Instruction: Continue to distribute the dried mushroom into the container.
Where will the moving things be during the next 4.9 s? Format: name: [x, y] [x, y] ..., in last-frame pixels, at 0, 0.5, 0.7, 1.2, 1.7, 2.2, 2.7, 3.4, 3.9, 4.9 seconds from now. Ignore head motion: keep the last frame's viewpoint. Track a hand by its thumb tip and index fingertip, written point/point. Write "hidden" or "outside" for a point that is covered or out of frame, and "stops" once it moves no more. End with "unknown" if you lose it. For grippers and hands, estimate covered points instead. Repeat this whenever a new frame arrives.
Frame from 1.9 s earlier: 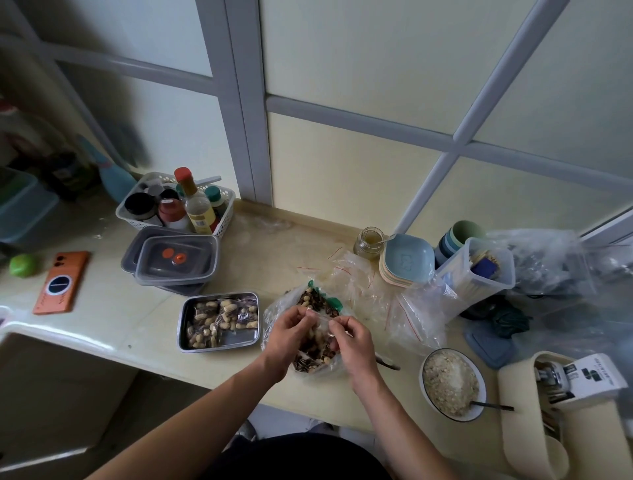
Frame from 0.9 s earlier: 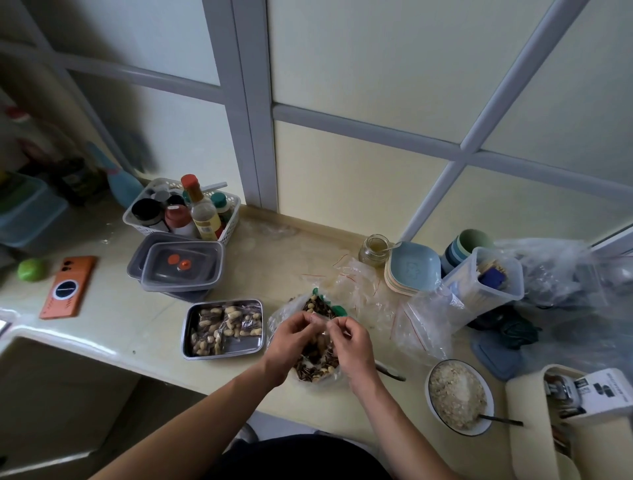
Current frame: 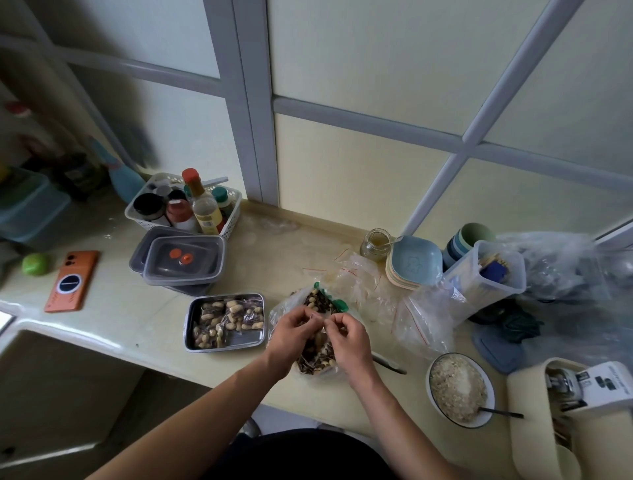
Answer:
small zip bag of dried mushrooms: [318, 338] [317, 339] [318, 339] [317, 338] [317, 338] [318, 338] [317, 336] [315, 337] [316, 341] [296, 346]
left hand: [321, 320]/[317, 326] [318, 319]/[317, 328] [318, 320]/[318, 329] [319, 318]/[318, 329] [319, 316]/[318, 327] [320, 315]/[321, 328] [318, 314]/[319, 324] [317, 316]/[315, 328] [318, 321]/[318, 331] [296, 338]/[283, 322]
right hand: [326, 320]/[325, 328] [325, 322]/[326, 331] [322, 323]/[324, 332] [321, 319]/[326, 331] [322, 319]/[325, 330] [323, 319]/[325, 330] [321, 316]/[323, 329] [321, 323]/[323, 331] [324, 323]/[322, 331] [310, 335]/[311, 330]

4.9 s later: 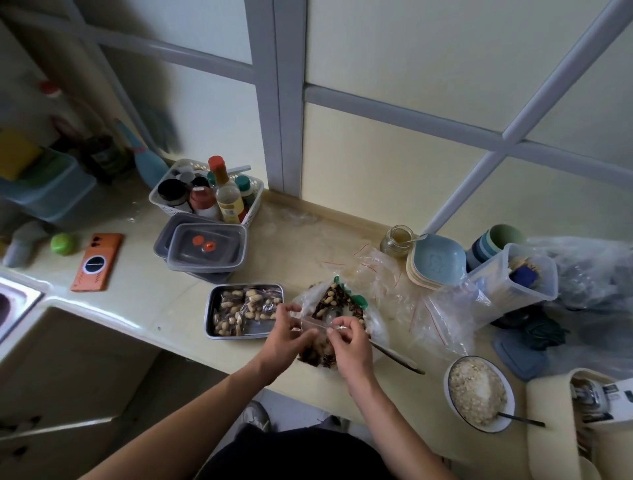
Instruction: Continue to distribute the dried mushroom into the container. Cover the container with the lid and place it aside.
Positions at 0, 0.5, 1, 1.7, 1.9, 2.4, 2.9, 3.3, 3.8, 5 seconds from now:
small zip bag of dried mushrooms: [316, 339] [283, 338] [268, 327] [255, 318] [255, 320] hidden hidden hidden hidden hidden
clear lid with orange valve: [207, 246] [207, 246] [207, 246] [207, 246] [207, 246] [207, 245] [223, 268] [243, 313] [244, 307] [245, 308]
left hand: [317, 331]/[304, 315] [284, 339]/[281, 312] [258, 324]/[264, 326] [247, 319]/[243, 329] [245, 321]/[246, 329] [185, 261]/[171, 255] [175, 269]/[184, 273] [206, 309]/[204, 297] [209, 299]/[206, 294] [223, 295]/[213, 303]
right hand: [331, 329]/[332, 325] [295, 328]/[288, 329] [260, 338]/[266, 317] [272, 320]/[261, 311] [272, 321]/[260, 318] [242, 262]/[252, 249] [262, 289]/[260, 281] [282, 307]/[277, 296] [283, 299]/[279, 290] [274, 287]/[285, 290]

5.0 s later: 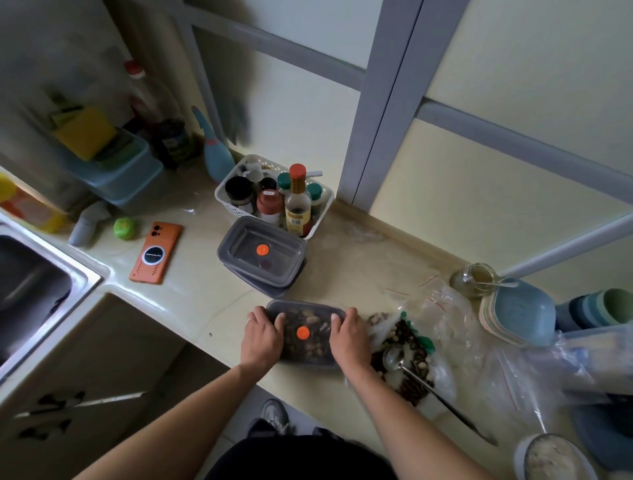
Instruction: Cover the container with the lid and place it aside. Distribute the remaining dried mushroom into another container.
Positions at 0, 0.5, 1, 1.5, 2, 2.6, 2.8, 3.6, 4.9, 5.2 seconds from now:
metal container of mushroom packets: [304, 336] [304, 336] [304, 336] [306, 335] [357, 306] [378, 257] [382, 247] stops
clear lid with orange valve: [304, 333] [304, 333] [304, 333] [306, 331] [357, 302] [378, 254] [382, 245] stops
empty lidded metal container: [262, 250] [262, 250] [262, 250] [262, 250] [262, 250] [262, 250] [262, 250] [264, 258] [309, 330] [313, 333]
left hand: [281, 313]/[269, 319] [282, 315]/[270, 320] [284, 314]/[271, 321] [283, 312]/[267, 324] [325, 300]/[316, 293] [362, 256]/[350, 244] [369, 257]/[351, 237] [238, 247]/[226, 241] [269, 341]/[265, 324] [268, 347]/[256, 338]
right hand: [335, 313]/[345, 317] [323, 319]/[349, 307] [327, 313]/[347, 309] [333, 310]/[348, 322] [382, 308]/[393, 293] [378, 289]/[396, 254] [398, 277]/[405, 247] [295, 280]/[298, 281] [402, 319]/[398, 304] [396, 317]/[395, 310]

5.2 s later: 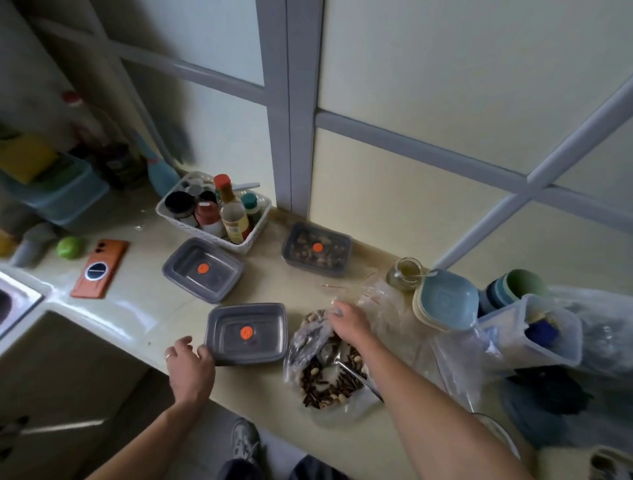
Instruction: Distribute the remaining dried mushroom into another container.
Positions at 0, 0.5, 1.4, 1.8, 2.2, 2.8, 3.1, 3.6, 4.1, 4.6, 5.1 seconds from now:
empty small clear zip bag: [338, 295] [331, 294] [309, 333] [314, 342] [319, 345] [315, 363] [316, 370] [319, 369] [324, 373] [325, 369] [322, 363]
left hand: [200, 349]/[190, 342] [281, 359]/[268, 324] [281, 346]/[267, 322] [297, 355]/[295, 360] [309, 361]/[305, 372] [314, 372]/[308, 378] [316, 372]/[308, 381] [311, 380]/[310, 391] [319, 369]/[321, 374] [317, 374]/[321, 380] [313, 373]/[316, 380]
right hand: [328, 312]/[331, 306] [329, 307]/[328, 297] [320, 323]/[308, 320] [342, 348]/[326, 357] [325, 362]/[329, 357] [320, 366]/[314, 368] [323, 369]/[322, 385] [329, 376]/[332, 394] [324, 376]/[321, 383] [327, 373]/[328, 388] [326, 371]/[331, 383]

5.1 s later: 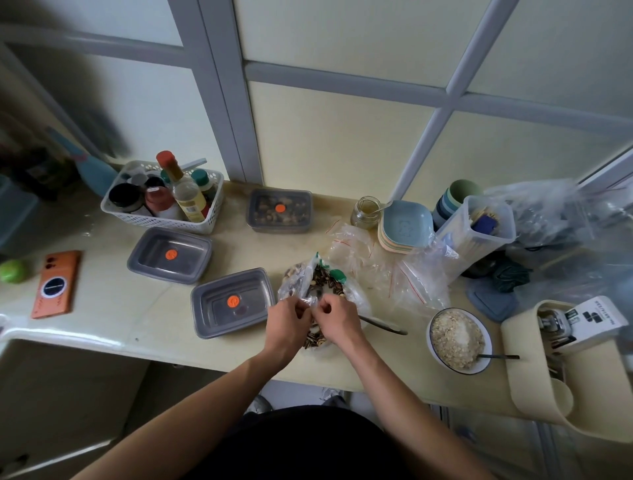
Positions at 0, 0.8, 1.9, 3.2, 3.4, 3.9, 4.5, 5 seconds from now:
left hand: [303, 313]/[308, 318] [312, 304]/[312, 307] [308, 303]/[310, 307] [305, 314]/[307, 322] [308, 315]/[309, 322] [303, 311]/[302, 318] [327, 336]/[324, 290] [326, 327]/[317, 304]

